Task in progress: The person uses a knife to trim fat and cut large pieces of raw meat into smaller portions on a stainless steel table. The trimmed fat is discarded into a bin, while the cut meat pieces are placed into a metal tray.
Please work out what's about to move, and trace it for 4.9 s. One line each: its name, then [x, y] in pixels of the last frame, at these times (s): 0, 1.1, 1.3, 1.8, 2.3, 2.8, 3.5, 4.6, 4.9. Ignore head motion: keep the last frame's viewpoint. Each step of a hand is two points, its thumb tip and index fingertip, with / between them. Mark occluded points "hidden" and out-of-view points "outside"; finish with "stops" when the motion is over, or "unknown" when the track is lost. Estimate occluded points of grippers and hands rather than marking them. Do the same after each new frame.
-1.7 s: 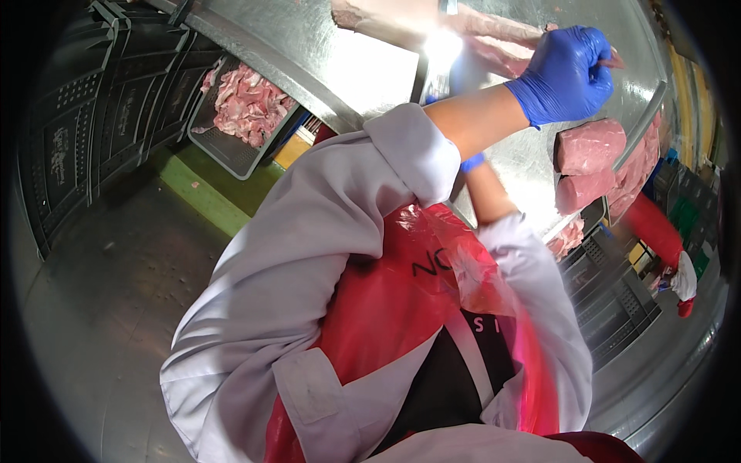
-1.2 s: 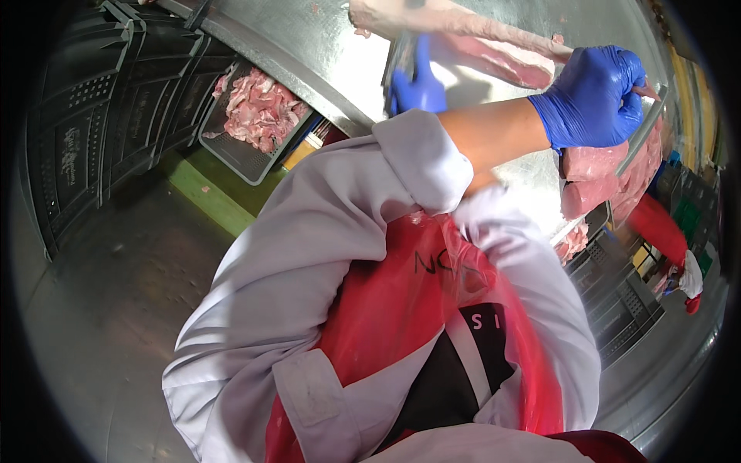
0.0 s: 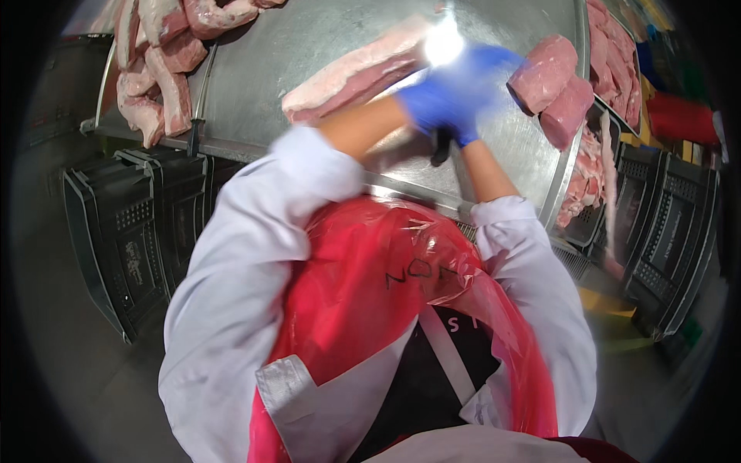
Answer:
large black-handled knife: [443, 64] [371, 71] [403, 86] [416, 69] [354, 67] [428, 87] [409, 94] [421, 66] [401, 94]
long pork loin: [357, 79] [348, 58] [355, 60] [350, 61] [343, 56] [338, 60] [338, 62] [353, 80] [352, 88]
left hand: [511, 115]/[515, 80] [275, 117]/[264, 109] [280, 115]/[273, 113] [357, 75]/[353, 81] [344, 82]/[343, 82] [226, 168]/[220, 159] [321, 75]/[326, 35] [385, 45]/[376, 47] [383, 42]/[372, 43]
right hand: [427, 92]/[442, 60] [409, 74]/[372, 57] [448, 99]/[409, 79] [438, 96]/[426, 59] [390, 90]/[366, 63] [424, 114]/[443, 81] [397, 105]/[428, 81] [415, 73]/[433, 45] [402, 99]/[399, 66]

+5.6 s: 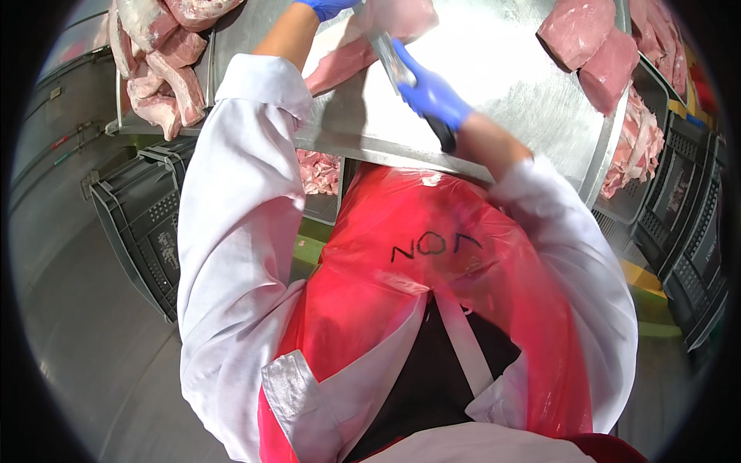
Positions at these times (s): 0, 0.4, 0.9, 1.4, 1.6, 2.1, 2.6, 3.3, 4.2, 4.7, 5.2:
large black-handled knife: [394, 64] [370, 59] [354, 86] [345, 74] [346, 102] [328, 78] [316, 46] [308, 83] [256, 77] [460, 136] [484, 102]
wide strip of fat with meat: [370, 14] [348, 23] [317, 45] [306, 59] [292, 62] [262, 70] [289, 46] [257, 64] [202, 80] outside [427, 74]
left hand: outside outside outside outside outside [205, 2]/[213, 3] [281, 54]/[274, 40] [262, 19]/[265, 14] outside [333, 26]/[333, 15] [451, 84]/[427, 69]
right hand: [398, 74]/[392, 43] [372, 75]/[373, 39] [355, 97]/[359, 56] [341, 91]/[345, 54] [342, 108]/[340, 67] [336, 86]/[337, 51] [320, 55]/[319, 21] [305, 90]/[303, 54] [253, 92]/[255, 56] [490, 181]/[478, 143] [509, 136]/[504, 111]

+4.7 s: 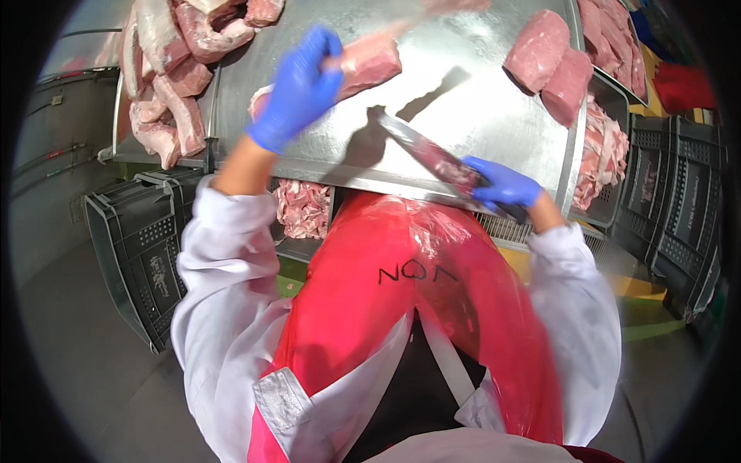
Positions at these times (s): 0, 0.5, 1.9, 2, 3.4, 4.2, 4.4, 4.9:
large black-handled knife: [442, 161] [461, 130] [440, 91] [454, 98] [561, 178] [394, 42] [388, 52] [385, 93]
long pork loin: [338, 79] [338, 79] [338, 79] [338, 79] [338, 79] [338, 79] [338, 79] [326, 88]
wide strip of fat with meat: [388, 35] [410, 111] [410, 127] [424, 150] hidden hidden hidden hidden
small pink meat trimming: hidden [432, 80] [431, 81] [437, 65] [417, 104] hidden hidden hidden
left hand: [342, 61]/[342, 51] [431, 118]/[410, 107] [437, 154]/[436, 151] [424, 167]/[424, 164] [407, 118]/[402, 111] [244, 197]/[231, 191] [273, 140]/[257, 121] [316, 111]/[302, 84]
right hand: [473, 197]/[459, 166] [485, 156]/[479, 136] [457, 111]/[452, 88] [468, 89]/[466, 69] [552, 204]/[543, 196] [389, 50]/[405, 28] [380, 60]/[396, 44] [384, 106]/[398, 80]

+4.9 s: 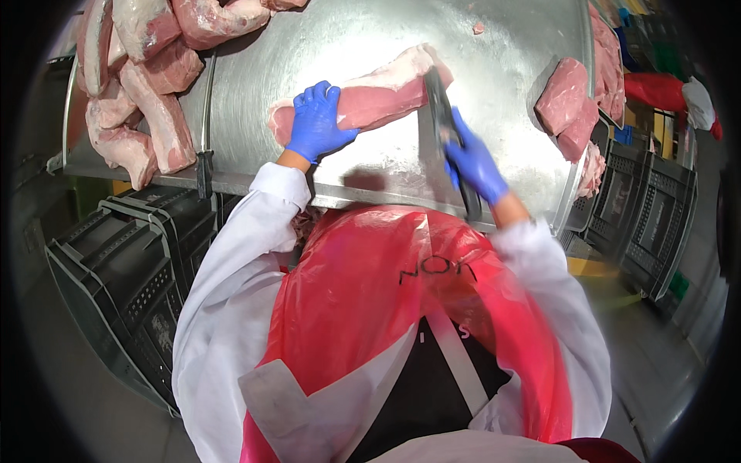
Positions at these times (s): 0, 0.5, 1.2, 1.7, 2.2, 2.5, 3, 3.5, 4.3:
large black-handled knife: [445, 125] [480, 92] [425, 86] [435, 115] [417, 106] [408, 105] [402, 88] [384, 124] [363, 173]
long pork loin: [364, 101] [387, 98] [372, 106] [363, 108] stops
thin pinkish strip of fat: hidden hidden [404, 44] [398, 46] [395, 60] [388, 61] [357, 74] [355, 87] [292, 109]
left hand: [354, 127]/[338, 93] [418, 57]/[399, 51] [406, 45]/[392, 47] [401, 39]/[389, 41] [406, 30]/[398, 33] [387, 17]/[380, 25] [354, 81]/[360, 62] [362, 73]/[367, 69] [283, 52]/[287, 46]
right hand: [448, 140]/[455, 111] [477, 109]/[491, 81] [434, 94]/[422, 68] [446, 123]/[430, 88] [428, 117]/[412, 81] [418, 122]/[406, 87] [414, 101]/[414, 67] [391, 121]/[381, 90] [370, 175]/[353, 145]

